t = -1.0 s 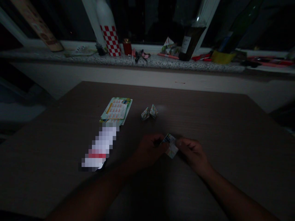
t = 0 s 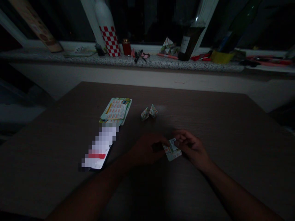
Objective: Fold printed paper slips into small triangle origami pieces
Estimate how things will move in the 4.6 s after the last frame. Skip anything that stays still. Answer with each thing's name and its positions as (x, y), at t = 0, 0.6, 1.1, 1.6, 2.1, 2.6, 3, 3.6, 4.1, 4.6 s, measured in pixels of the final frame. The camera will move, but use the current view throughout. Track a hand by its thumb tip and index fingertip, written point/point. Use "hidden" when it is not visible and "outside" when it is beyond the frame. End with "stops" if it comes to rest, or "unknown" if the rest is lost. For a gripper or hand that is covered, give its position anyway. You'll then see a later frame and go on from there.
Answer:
folded printed paper slip: (172, 149) (167, 138) (171, 139) (171, 136) (172, 136) (171, 139) (171, 140) (174, 140) (174, 140) (171, 140)
left hand: (168, 150)/(170, 146) (164, 141)/(163, 138) (164, 144)/(165, 139) (165, 143)/(166, 139) (166, 140)/(166, 141) (169, 142)/(164, 140) (170, 141)/(170, 139) stops
right hand: (175, 142)/(173, 135) (176, 144)/(174, 140) (178, 144)/(177, 139) (178, 143)/(176, 141) (178, 139)/(179, 143) (175, 140)/(179, 144) (174, 142)/(178, 145) (171, 145)/(174, 152) stops

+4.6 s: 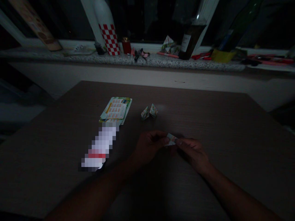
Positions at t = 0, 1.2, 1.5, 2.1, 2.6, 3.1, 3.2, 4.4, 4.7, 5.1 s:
folded printed paper slip: (171, 140) (175, 148) (175, 146) (174, 145) (174, 142) (171, 140) (171, 139) (172, 140) (172, 140) (171, 142)
left hand: (170, 140)/(169, 138) (169, 149)/(170, 151) (169, 149)/(168, 148) (166, 145)/(166, 146) (163, 143)/(164, 143) (162, 142)/(163, 142) (163, 143)/(163, 142) (167, 144)/(168, 140) (166, 145)/(168, 141) (169, 147)/(171, 140)
right hand: (177, 141)/(173, 153) (173, 150)/(170, 150) (175, 149)/(172, 149) (177, 148)/(174, 147) (178, 145)/(176, 143) (178, 141)/(177, 141) (178, 140)/(177, 139) (174, 145)/(172, 139) (173, 145)/(171, 139) (172, 146)/(167, 138)

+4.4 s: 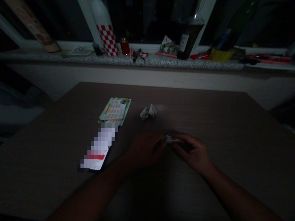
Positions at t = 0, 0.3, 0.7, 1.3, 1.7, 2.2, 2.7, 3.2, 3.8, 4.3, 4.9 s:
folded printed paper slip: (171, 140) (172, 140) (171, 142) (173, 149) (174, 153) (173, 157) (172, 156) (169, 146) (169, 146) (172, 146) (171, 150)
left hand: (166, 144)/(167, 140) (166, 145)/(168, 141) (168, 147)/(171, 140) (170, 147)/(170, 143) (172, 152)/(172, 147) (174, 158)/(175, 158) (176, 158)/(174, 159) (174, 145)/(169, 151) (174, 144)/(171, 151) (171, 144)/(166, 155) (171, 143)/(166, 157)
right hand: (174, 145)/(172, 138) (172, 145)/(171, 139) (171, 146)/(166, 138) (174, 147)/(171, 143) (173, 151)/(174, 150) (169, 154)/(178, 151) (168, 157)/(173, 151) (169, 154)/(173, 155) (173, 148)/(173, 157) (176, 143)/(177, 155) (172, 147)/(177, 160)

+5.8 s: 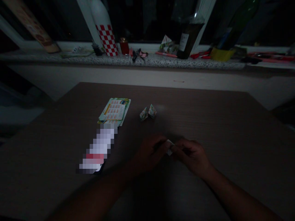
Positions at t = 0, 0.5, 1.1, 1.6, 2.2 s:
left hand: (169, 144)/(169, 151) (168, 145)/(170, 146) (167, 153)/(167, 153) (168, 153)/(167, 152) (161, 148)/(161, 147)
right hand: (172, 147)/(173, 154) (175, 147)/(175, 148) (174, 154)/(168, 155) (176, 156)/(172, 160) (177, 154)/(173, 153)

